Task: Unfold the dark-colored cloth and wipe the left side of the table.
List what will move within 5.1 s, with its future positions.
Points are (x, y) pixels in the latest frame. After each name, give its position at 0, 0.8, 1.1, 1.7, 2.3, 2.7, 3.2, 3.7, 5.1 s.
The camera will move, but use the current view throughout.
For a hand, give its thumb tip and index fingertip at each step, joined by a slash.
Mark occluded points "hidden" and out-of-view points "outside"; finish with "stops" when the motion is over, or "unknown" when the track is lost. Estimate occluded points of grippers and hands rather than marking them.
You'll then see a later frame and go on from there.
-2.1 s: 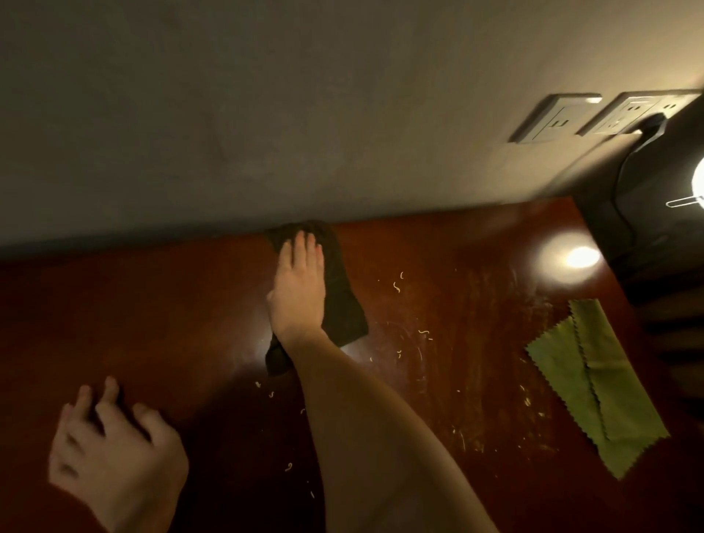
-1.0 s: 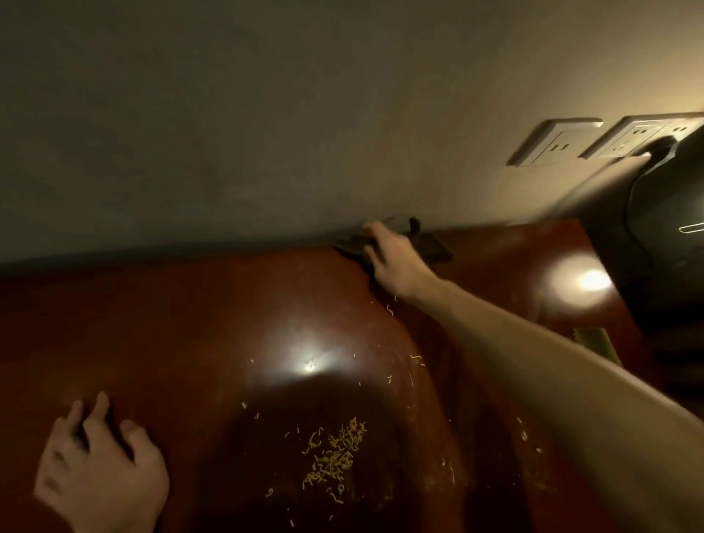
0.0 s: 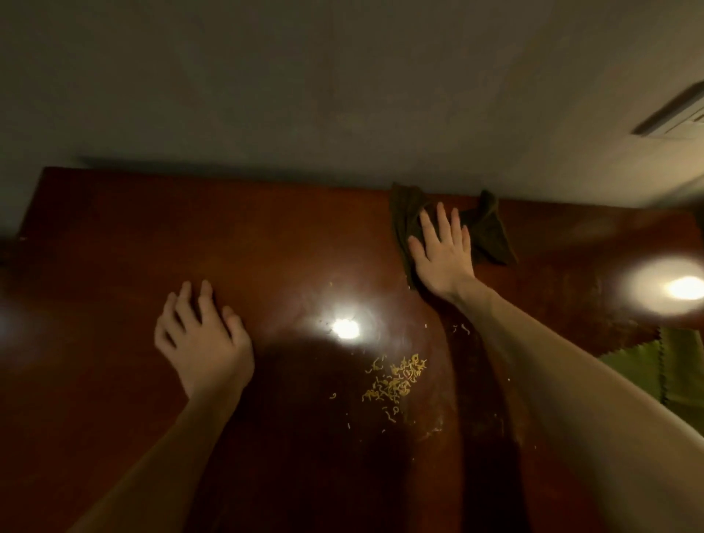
dark brown cloth: (453, 225) (366, 282) (364, 246) (481, 226) (490, 270) (468, 274) (517, 269) (562, 286) (564, 287)
left hand: (223, 309)/(201, 287) (270, 274)/(265, 243) (272, 276)/(267, 246) (277, 274)/(266, 244) (274, 275)/(268, 246) (278, 277)/(270, 249) (457, 268)/(461, 237) (479, 280)/(487, 254) (531, 253)/(519, 245)
right hand: (414, 235)/(425, 209) (344, 315)/(327, 289) (346, 261)/(337, 233) (454, 233)/(465, 208) (469, 278)/(479, 250) (461, 282)/(467, 255) (511, 274)/(516, 247) (544, 290)/(551, 261) (536, 290)/(552, 261)

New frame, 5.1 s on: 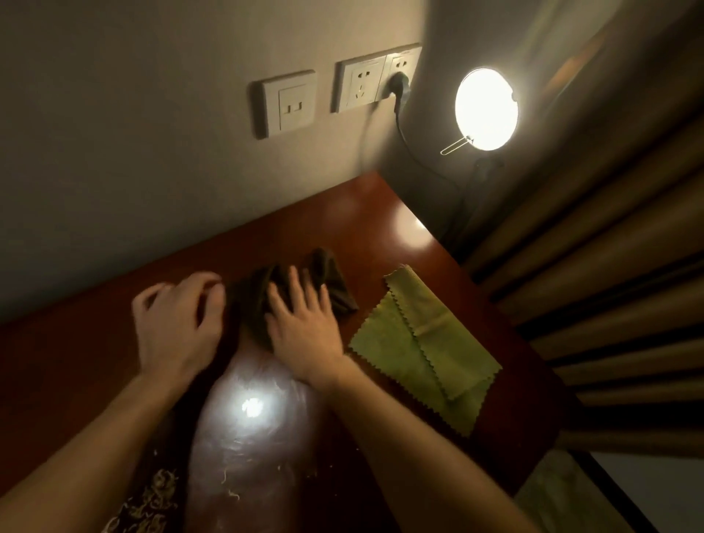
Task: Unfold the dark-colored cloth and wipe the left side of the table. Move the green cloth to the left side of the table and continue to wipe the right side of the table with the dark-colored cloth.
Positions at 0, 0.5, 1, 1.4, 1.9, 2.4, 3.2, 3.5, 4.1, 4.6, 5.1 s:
dark brown cloth: (295, 291) (317, 293) (338, 295) (287, 294) (289, 270) (336, 250) (345, 222) (345, 236) (357, 257) (354, 210) (351, 286)
green cloth with zigzag edges: (425, 347) (441, 355) (310, 243) (50, 385) (4, 386) stops
left hand: (222, 290)/(222, 282) (431, 337)/(457, 310) (275, 236)/(265, 220) outside (166, 323)/(165, 299) (260, 287)/(258, 258) stops

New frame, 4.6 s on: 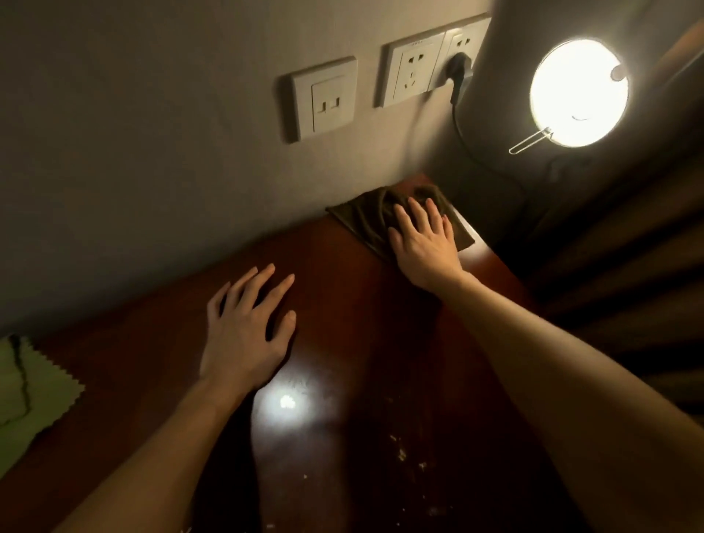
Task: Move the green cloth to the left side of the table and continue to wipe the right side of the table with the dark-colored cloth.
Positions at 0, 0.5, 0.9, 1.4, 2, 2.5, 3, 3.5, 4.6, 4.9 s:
dark brown cloth: (398, 220) (394, 314) (404, 317) (407, 256) (508, 440) (513, 450) (600, 446) (488, 393) (361, 420) (246, 491)
left hand: (289, 312)/(289, 276) (289, 312)/(287, 276) (290, 311)/(288, 276) (290, 312)/(286, 277) (336, 332)/(328, 295) (389, 369)/(376, 325) (404, 380)/(398, 336) (342, 357)/(371, 315) (52, 442)/(64, 388) outside/(19, 461)
right hand: (391, 228)/(398, 206) (391, 330)/(389, 297) (391, 348)/(383, 314) (409, 267)/(408, 244) (506, 472)/(500, 425) (494, 473)/(498, 428) (602, 470)/(609, 440) (466, 408)/(473, 372) (345, 444)/(362, 397) (247, 516)/(248, 456)

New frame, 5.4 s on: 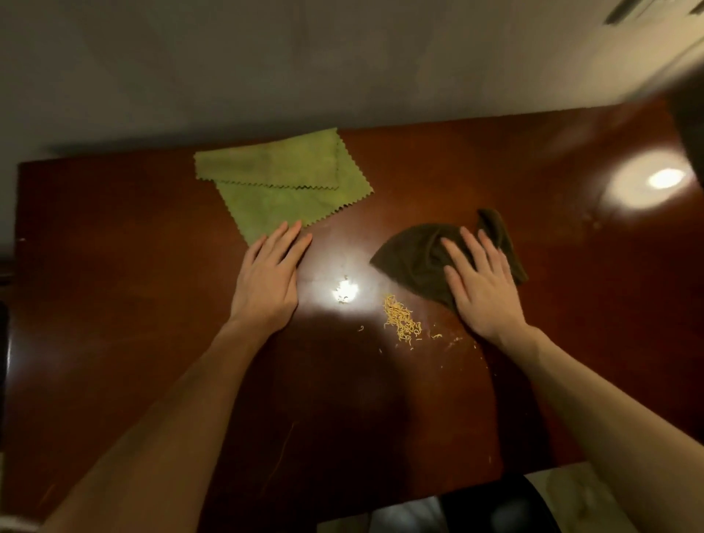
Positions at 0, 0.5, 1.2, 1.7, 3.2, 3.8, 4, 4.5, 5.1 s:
dark brown cloth: (445, 258) (360, 234) (446, 221) (549, 313) (515, 304) (492, 336) (470, 306) (515, 308) (525, 413)
left hand: (290, 266)/(303, 232) (286, 259)/(292, 225) (286, 264)/(292, 229) (287, 297)/(287, 270) (312, 338)/(290, 311) (317, 337)/(291, 313) (319, 337)/(294, 314) (321, 336)/(294, 309) (318, 346)/(301, 298)
right hand: (450, 266)/(448, 238) (371, 262)/(334, 231) (456, 231)/(444, 203) (549, 323)/(556, 296) (528, 328)/(529, 296) (464, 326)/(490, 321) (462, 310)/(468, 301) (540, 315)/(542, 312) (523, 450)/(535, 428)

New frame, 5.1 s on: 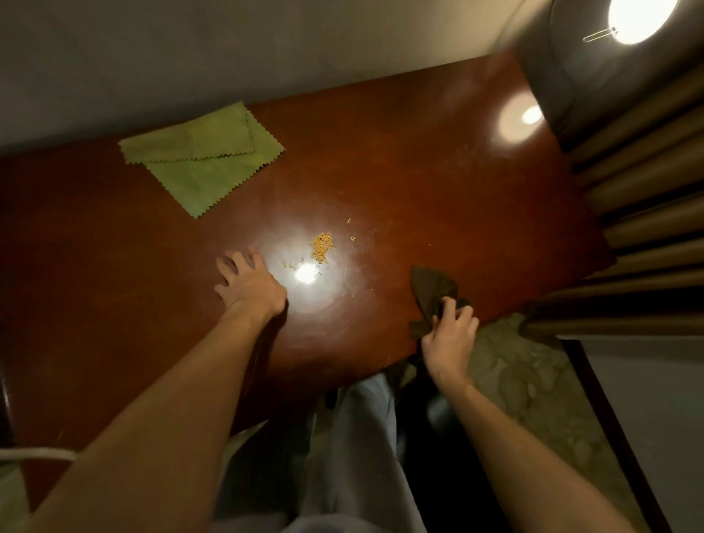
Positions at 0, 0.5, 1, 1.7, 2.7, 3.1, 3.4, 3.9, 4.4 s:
dark brown cloth: (437, 299) (379, 273) (382, 237) (330, 220) (344, 204) (315, 202) (390, 238) (337, 230) (321, 218)
pile of yellow crumbs: (321, 246) (321, 246) (321, 246) (321, 246) (321, 246) (321, 246) (321, 246) (290, 242) (292, 242)
left hand: (270, 279)/(248, 245) (257, 293)/(254, 244) (277, 304)/(248, 241) (278, 301)/(248, 241) (275, 301)/(246, 240) (279, 298)/(246, 241) (279, 296)/(245, 240) (260, 298)/(244, 241) (244, 300)/(234, 243)
right hand: (439, 324)/(445, 307) (376, 288)/(394, 274) (372, 242)/(384, 210) (329, 235)/(324, 200) (349, 217)/(342, 185) (338, 212)/(305, 180) (395, 265)/(398, 223) (336, 245)/(351, 212) (324, 228)/(314, 196)

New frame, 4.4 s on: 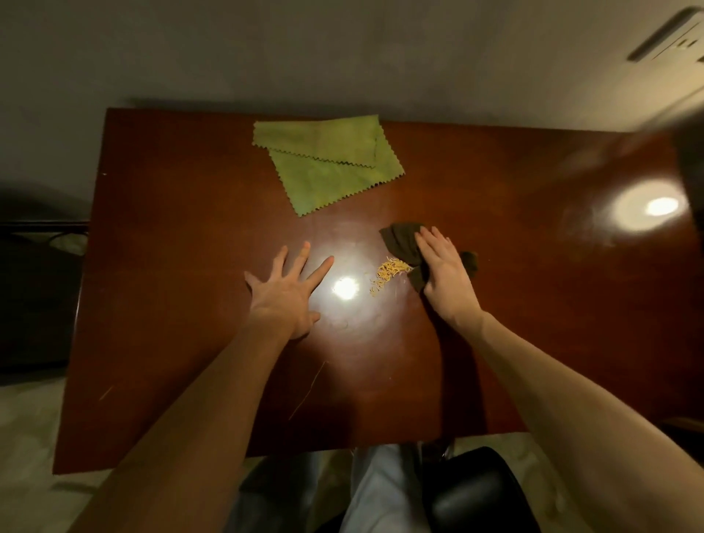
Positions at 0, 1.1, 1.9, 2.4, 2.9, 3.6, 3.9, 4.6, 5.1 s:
dark brown cloth: (420, 253) (471, 242) (270, 352) (290, 302) (345, 281) (286, 293) (333, 293) (255, 347) (358, 258)
left hand: (320, 313)/(330, 253) (317, 314)/(329, 255) (228, 305)/(248, 257) (240, 289)/(242, 258) (276, 269)/(285, 241) (252, 253)/(243, 260) (228, 256)/(239, 264) (247, 242)/(245, 257) (256, 246)/(243, 249)
right hand: (419, 263)/(420, 228) (475, 257)/(480, 225) (269, 366)/(260, 328) (287, 320)/(281, 281) (349, 300)/(352, 262) (285, 325)/(267, 281) (326, 327)/(326, 282) (243, 386)/(217, 344) (349, 290)/(350, 246)

